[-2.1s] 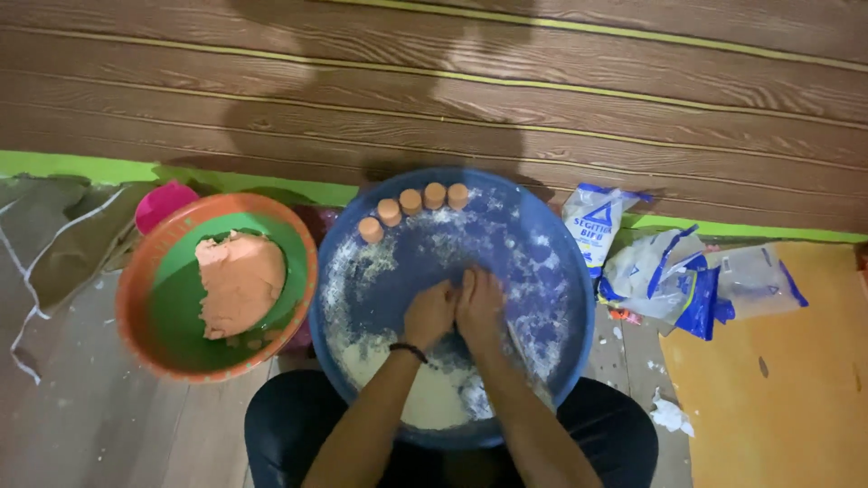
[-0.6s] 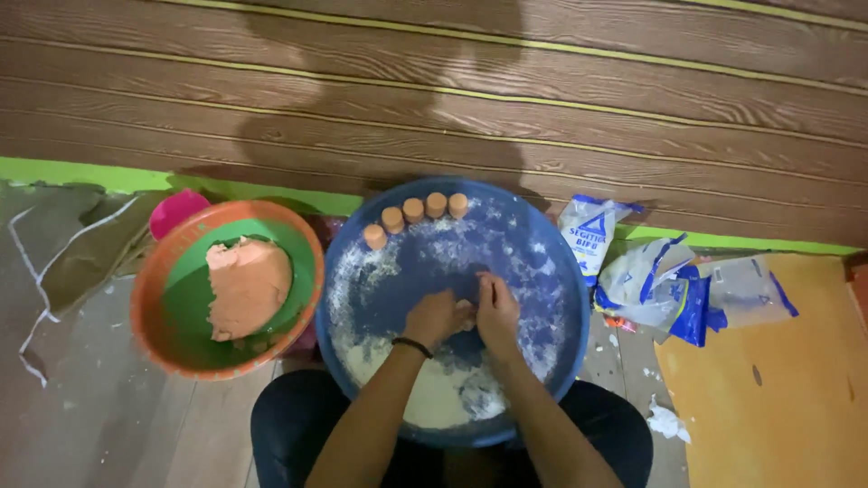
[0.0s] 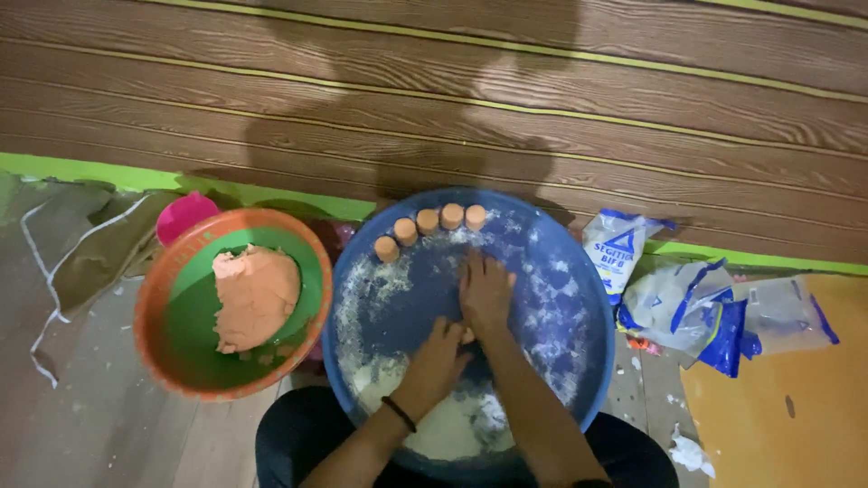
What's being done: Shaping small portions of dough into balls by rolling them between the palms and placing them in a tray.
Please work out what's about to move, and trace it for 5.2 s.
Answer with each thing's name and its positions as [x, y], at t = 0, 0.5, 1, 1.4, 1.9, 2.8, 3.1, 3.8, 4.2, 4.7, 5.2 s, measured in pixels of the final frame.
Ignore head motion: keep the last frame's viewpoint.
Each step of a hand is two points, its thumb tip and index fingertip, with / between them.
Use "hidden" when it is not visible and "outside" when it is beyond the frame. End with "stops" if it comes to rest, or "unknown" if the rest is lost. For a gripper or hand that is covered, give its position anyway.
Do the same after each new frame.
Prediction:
small portion of orange dough: [467, 335] [475, 342] [471, 328] [468, 317] [495, 362] [481, 443] [453, 417] [500, 437] hidden hidden hidden
left hand: [465, 359]/[464, 336] [481, 347]/[478, 343] [455, 329]/[458, 314] [477, 333]/[469, 299] [460, 318]/[491, 339] [474, 393]/[511, 383] [438, 360]/[472, 399] [485, 380]/[521, 384] [477, 412]/[503, 378] [485, 402]/[494, 381] [468, 382]/[480, 378]
right hand: [465, 267]/[474, 246] [501, 264]/[492, 261] [471, 283]/[477, 271] [487, 258]/[493, 245] [539, 322]/[524, 302] [476, 452]/[473, 427] [484, 466]/[498, 394] [501, 432]/[512, 373] [488, 471]/[478, 371] [483, 388]/[480, 352] [448, 466]/[457, 393]

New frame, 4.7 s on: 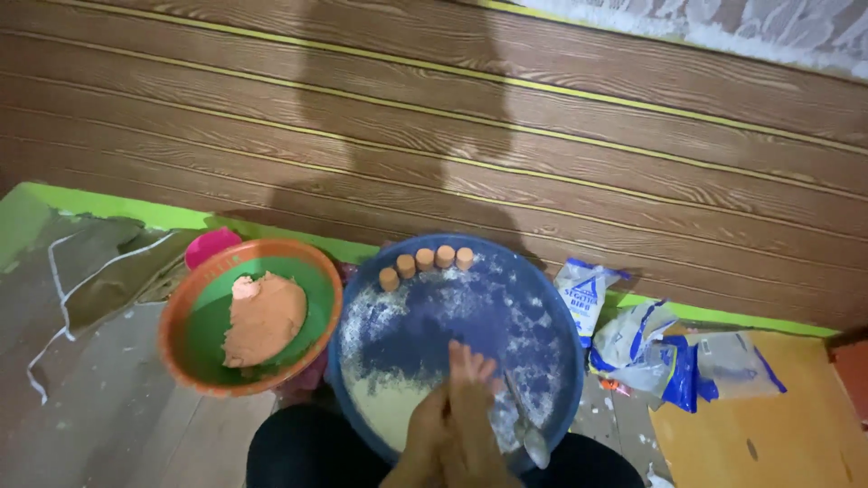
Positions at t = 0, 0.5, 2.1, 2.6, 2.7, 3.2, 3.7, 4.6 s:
left hand: [463, 402]/[472, 388] [449, 392]/[460, 391] [416, 379]/[441, 370] [468, 393]/[486, 386] [458, 386]/[485, 378] [445, 371]/[478, 385] [420, 375]/[448, 364] [468, 412]/[483, 397]
right hand: [462, 378]/[459, 342] [433, 408]/[441, 357] [410, 432]/[411, 392] [446, 389]/[450, 357] [460, 381]/[464, 378] [410, 454]/[437, 375] [436, 421]/[446, 366] [458, 434]/[458, 371]

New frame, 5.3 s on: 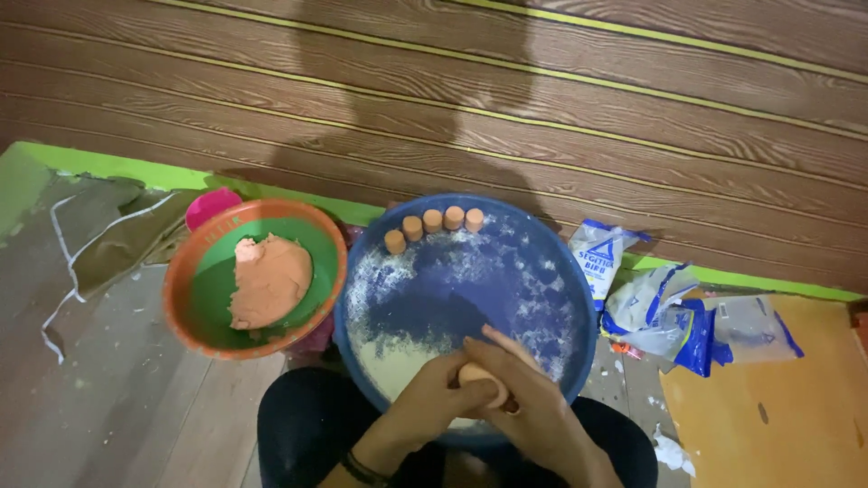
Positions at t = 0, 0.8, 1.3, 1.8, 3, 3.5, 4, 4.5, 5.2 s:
small portion of orange dough: [483, 384] [483, 360] [483, 354] [488, 357] [485, 353] [471, 354] [479, 363] [470, 348] [477, 356]
left hand: [490, 387]/[500, 378] [483, 374]/[485, 361] [484, 371]/[486, 360] [477, 369]/[486, 364] [475, 370]/[482, 358] [466, 363]/[470, 343] [474, 373]/[474, 350] [471, 360]/[467, 335] [470, 364]/[473, 346]
right hand: [475, 409]/[469, 349] [492, 372]/[472, 346] [483, 368]/[463, 342] [498, 331]/[474, 336] [494, 334]/[475, 329] [484, 376]/[479, 329] [475, 374]/[457, 350] [476, 365]/[475, 340] [497, 353]/[479, 341]

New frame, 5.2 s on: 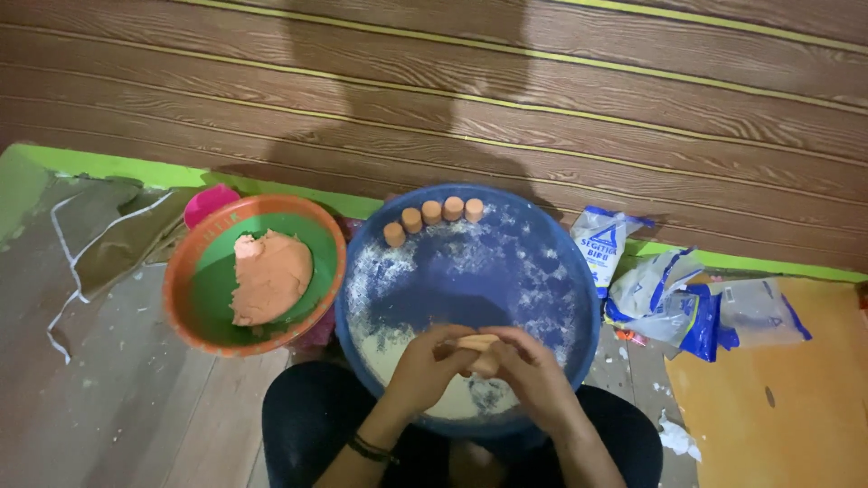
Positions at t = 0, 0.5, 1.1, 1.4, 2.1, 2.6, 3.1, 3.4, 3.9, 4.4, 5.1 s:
small portion of orange dough: [479, 348] [480, 354] [484, 354] [483, 347] [486, 352] [482, 347] [496, 350] [494, 355] [459, 363] [483, 362] [483, 357]
left hand: [471, 356]/[475, 338] [477, 347]/[471, 334] [483, 362]/[495, 357] [484, 362]/[495, 355] [494, 372]/[500, 391] [486, 358]/[495, 371] [488, 375]/[501, 389] [484, 384]/[498, 387] [469, 356]/[489, 360] [483, 379]/[490, 377] [466, 354]/[486, 366]
right hand: [498, 345]/[480, 333] [493, 358]/[482, 348] [493, 331]/[470, 324] [491, 332]/[471, 331] [490, 342]/[472, 339] [490, 338]/[465, 346] [514, 323]/[489, 322] [507, 324]/[483, 328] [473, 408]/[454, 344] [493, 357]/[464, 350] [491, 344]/[471, 333]

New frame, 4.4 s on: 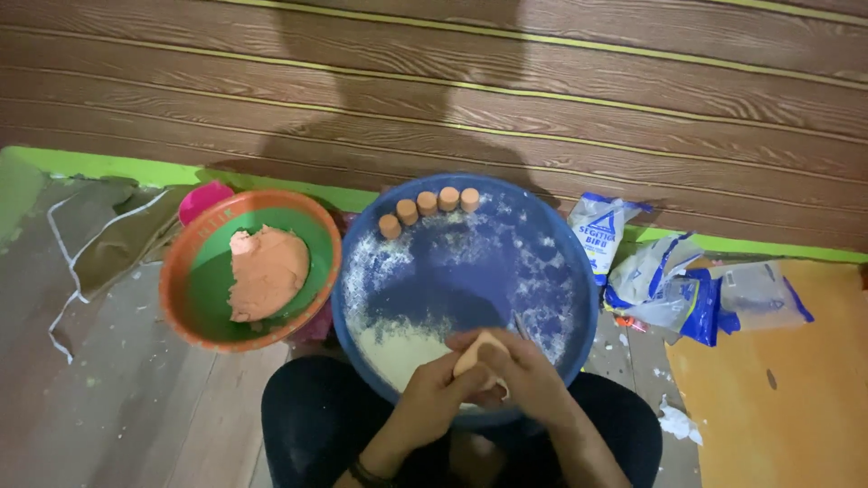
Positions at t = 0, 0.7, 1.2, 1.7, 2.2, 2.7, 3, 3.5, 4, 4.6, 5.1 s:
left hand: [479, 374]/[486, 372] [461, 349]/[482, 361] [489, 364]/[494, 359] [478, 362]/[497, 365] [462, 356]/[485, 348] [471, 354]/[487, 339] [467, 353]/[481, 345] [472, 356]/[478, 353] [462, 341]/[465, 355] [483, 353]/[493, 349] [476, 356]/[492, 345]
right hand: [488, 351]/[459, 345] [486, 338]/[466, 328] [496, 326]/[475, 318] [494, 322]/[469, 317] [475, 357]/[469, 309] [506, 360]/[500, 296] [483, 368]/[476, 337] [490, 361]/[481, 338] [486, 364]/[465, 345] [496, 360]/[483, 305] [493, 321]/[473, 325]

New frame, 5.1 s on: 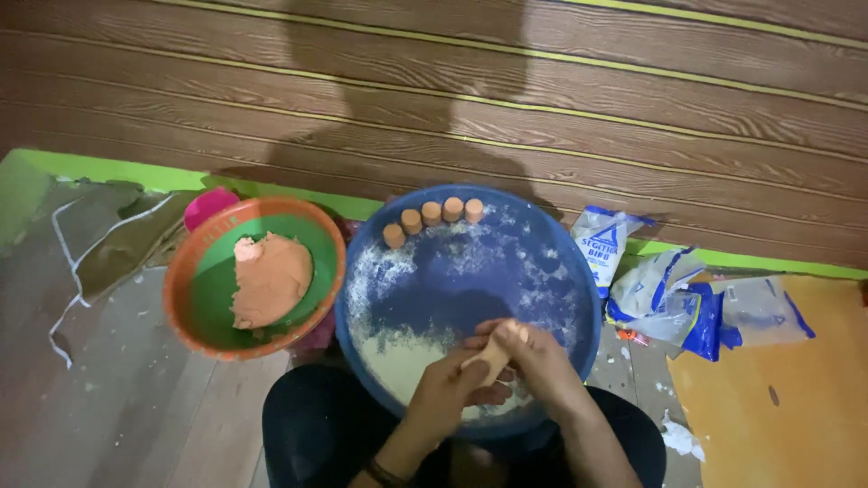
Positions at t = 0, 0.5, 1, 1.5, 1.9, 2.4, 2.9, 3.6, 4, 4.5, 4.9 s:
small portion of orange dough: [494, 354] [488, 357] [478, 361] [488, 356] [487, 347] [482, 351] [479, 357] [471, 352] [483, 364] stops
left hand: [482, 366]/[498, 354] [469, 359]/[488, 363] [483, 366]/[484, 345] [482, 365]/[494, 347] [478, 356]/[482, 337] [464, 355]/[486, 368] [478, 376]/[486, 358] [473, 366]/[471, 351] [481, 373]/[476, 356] [460, 343]/[467, 351] [481, 368]/[489, 346]
right hand: [500, 331]/[480, 334] [505, 342]/[493, 361] [487, 369]/[477, 336] [494, 348]/[472, 345] [492, 333]/[475, 333] [491, 340]/[479, 318] [489, 379]/[479, 347] [480, 377]/[478, 354] [490, 382]/[483, 351] [492, 373]/[480, 358] [494, 372]/[485, 357]

